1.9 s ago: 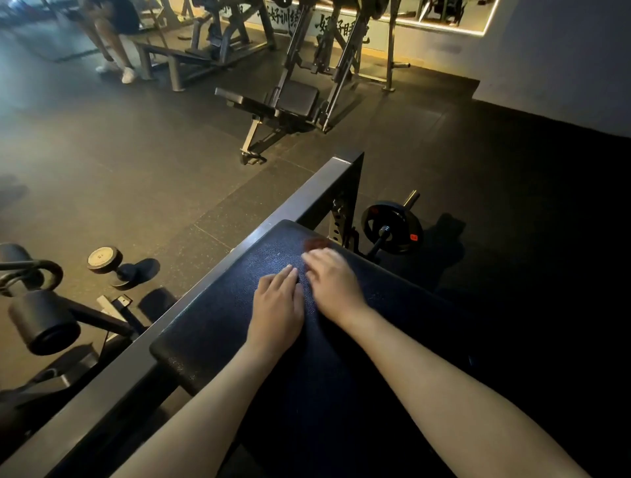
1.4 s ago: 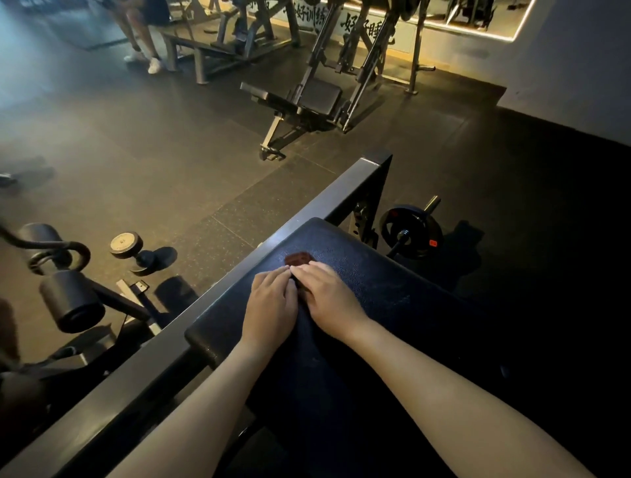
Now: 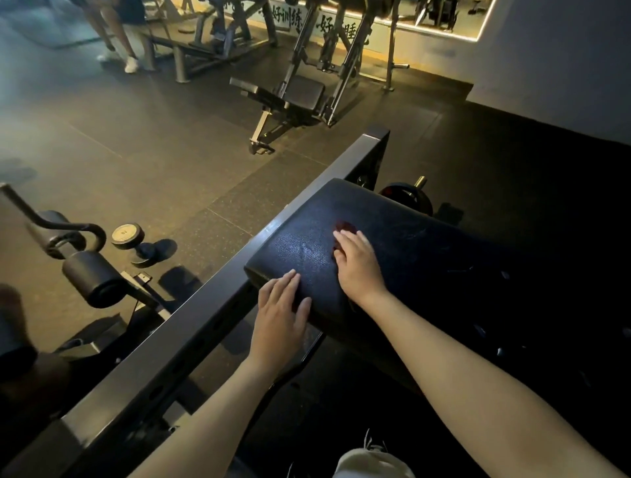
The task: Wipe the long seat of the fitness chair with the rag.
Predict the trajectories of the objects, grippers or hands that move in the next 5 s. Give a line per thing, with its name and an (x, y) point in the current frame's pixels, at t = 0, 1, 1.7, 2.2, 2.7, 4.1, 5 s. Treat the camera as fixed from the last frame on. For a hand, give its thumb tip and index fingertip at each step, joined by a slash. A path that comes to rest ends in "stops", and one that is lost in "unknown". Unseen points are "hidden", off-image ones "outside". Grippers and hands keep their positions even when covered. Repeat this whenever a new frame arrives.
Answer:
dark red rag: (343, 231) (278, 262) (326, 292) (405, 335) (431, 353) (452, 301) (436, 280)
left hand: (307, 300)/(295, 276) (282, 289)/(277, 264) (330, 311)/(322, 291) (415, 360)/(401, 336) (450, 386)/(435, 358) (453, 343)/(435, 322) (430, 294)/(415, 277)
right hand: (341, 251)/(337, 234) (293, 290)/(276, 272) (376, 322)/(366, 306) (428, 352)/(416, 332) (452, 366)/(437, 346) (472, 319)/(453, 301) (445, 297)/(428, 285)

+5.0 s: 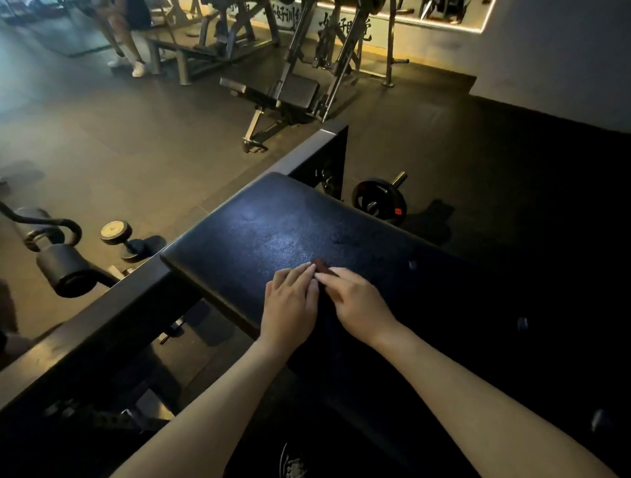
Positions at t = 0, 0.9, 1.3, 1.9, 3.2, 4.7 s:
dark red rag: (321, 267) (307, 225) (295, 204) (277, 215) (296, 263) (234, 292)
left hand: (313, 281)/(312, 265) (300, 238)/(300, 228) (289, 221)/(289, 216) (271, 233)/(276, 229) (257, 322)/(253, 300) (232, 309)/(233, 283)
right hand: (327, 284)/(315, 272) (309, 249)/(302, 241) (297, 223)/(291, 215) (284, 234)/(275, 228) (290, 280)/(287, 263) (246, 316)/(235, 304)

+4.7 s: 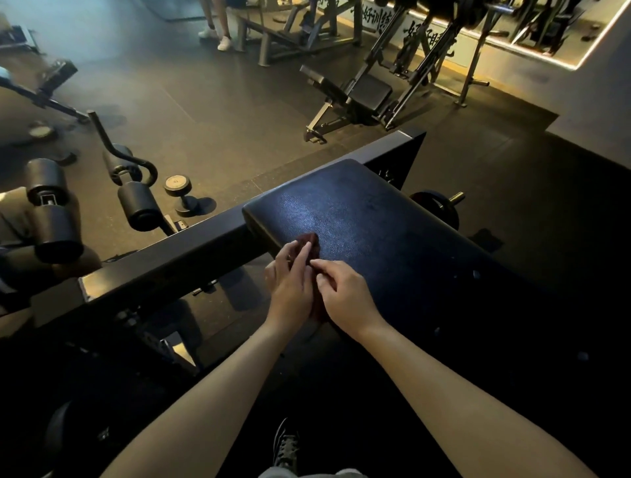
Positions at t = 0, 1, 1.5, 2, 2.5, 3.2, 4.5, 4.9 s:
dark red rag: (310, 252) (338, 294) (336, 291) (363, 305) (368, 320) (432, 384) (490, 380) (461, 353)
left hand: (305, 266)/(309, 244) (334, 326)/(336, 297) (337, 314)/(340, 293) (363, 326)/(361, 301) (372, 340)/(368, 314) (429, 416)/(434, 384) (445, 383)/(440, 360) (418, 339)/(412, 318)
right hand: (321, 273)/(312, 261) (353, 301)/(349, 287) (364, 316)/(360, 296) (395, 349)/(391, 328) (421, 380)/(416, 357) (462, 416)/(461, 390) (497, 372)/(500, 339) (468, 350)/(454, 324)

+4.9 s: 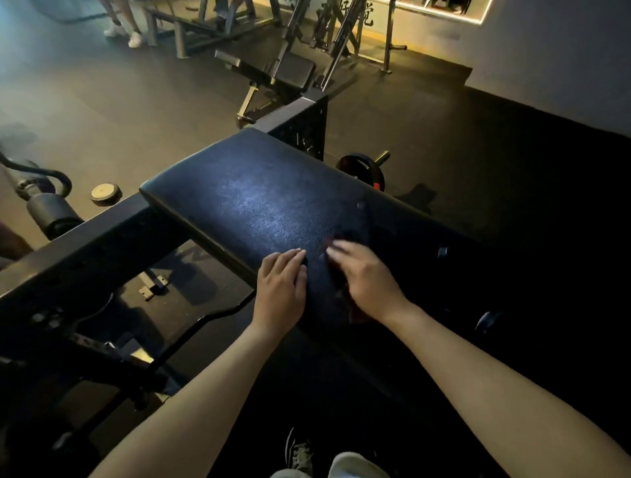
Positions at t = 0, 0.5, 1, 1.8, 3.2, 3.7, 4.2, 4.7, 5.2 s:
dark red rag: (340, 270) (313, 263) (320, 242) (343, 216) (346, 175) (328, 190) (341, 200) (351, 196) (375, 210)
left hand: (300, 265)/(299, 252) (294, 268)/(296, 255) (313, 249)/(311, 235) (330, 226)/(327, 213) (322, 198)/(317, 191) (325, 208)/(324, 201) (335, 212)/(333, 205) (332, 212)/(326, 202) (341, 217)/(338, 207)
right hand: (345, 266)/(332, 248) (318, 274)/(306, 261) (325, 258)/(316, 243) (346, 231)/(338, 221) (340, 188)/(335, 173) (329, 205)/(321, 195) (344, 216)/(336, 207) (359, 198)/(352, 186) (381, 203)/(380, 188)

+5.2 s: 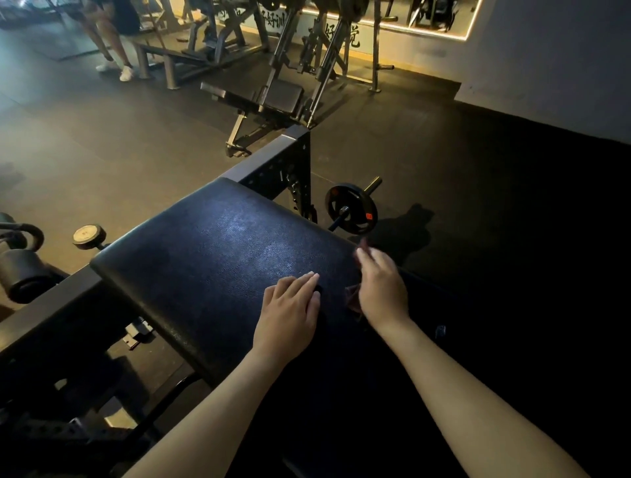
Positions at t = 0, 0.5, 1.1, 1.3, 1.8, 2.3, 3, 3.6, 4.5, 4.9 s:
dark red rag: (358, 276) (292, 290) (296, 274) (256, 307) (247, 320) (229, 326) (208, 340) (256, 385) (333, 465) (339, 470)
left hand: (316, 293)/(314, 276) (273, 315)/(272, 301) (240, 335)/(242, 315) (231, 341)/(235, 319) (202, 387)/(200, 355) (184, 378)/(189, 352) (196, 358)/(197, 340) (244, 405)/(243, 378) outside/(311, 459) outside/(332, 469)
right hand: (365, 269)/(363, 249) (289, 317)/(281, 298) (296, 283)/(290, 262) (261, 328)/(250, 310) (248, 339)/(239, 319) (225, 345)/(218, 324) (240, 382)/(239, 358) (282, 427)/(276, 399) outside/(347, 454) outside/(358, 462)

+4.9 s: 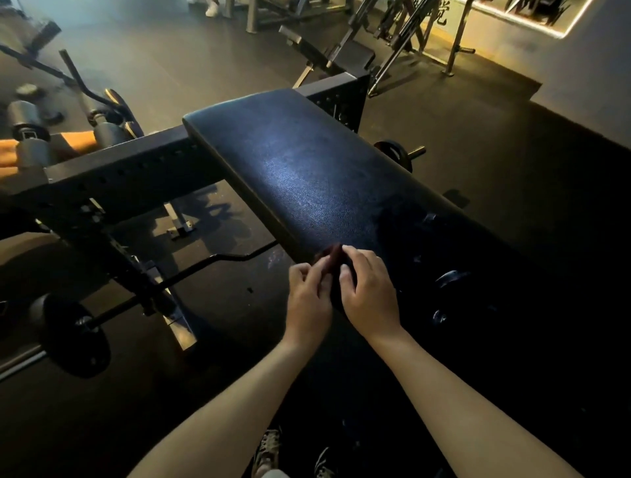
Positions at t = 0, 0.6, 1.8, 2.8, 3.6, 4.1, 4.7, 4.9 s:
dark red rag: (331, 258) (325, 253) (397, 235) (439, 218) (417, 201) (422, 190) (438, 194) (422, 204)
left hand: (326, 276)/(327, 257) (321, 269)/(321, 251) (357, 257)/(360, 245) (394, 222)/(387, 210) (394, 215)/(391, 204) (394, 200)/(392, 189) (401, 204)/(399, 200) (415, 215)/(410, 209)
right hand: (346, 267)/(346, 250) (355, 277)/(354, 258) (399, 246)/(396, 229) (441, 209)/(449, 190) (426, 214)/(420, 194) (429, 190)/(424, 174) (434, 205)/(433, 187) (423, 231)/(413, 216)

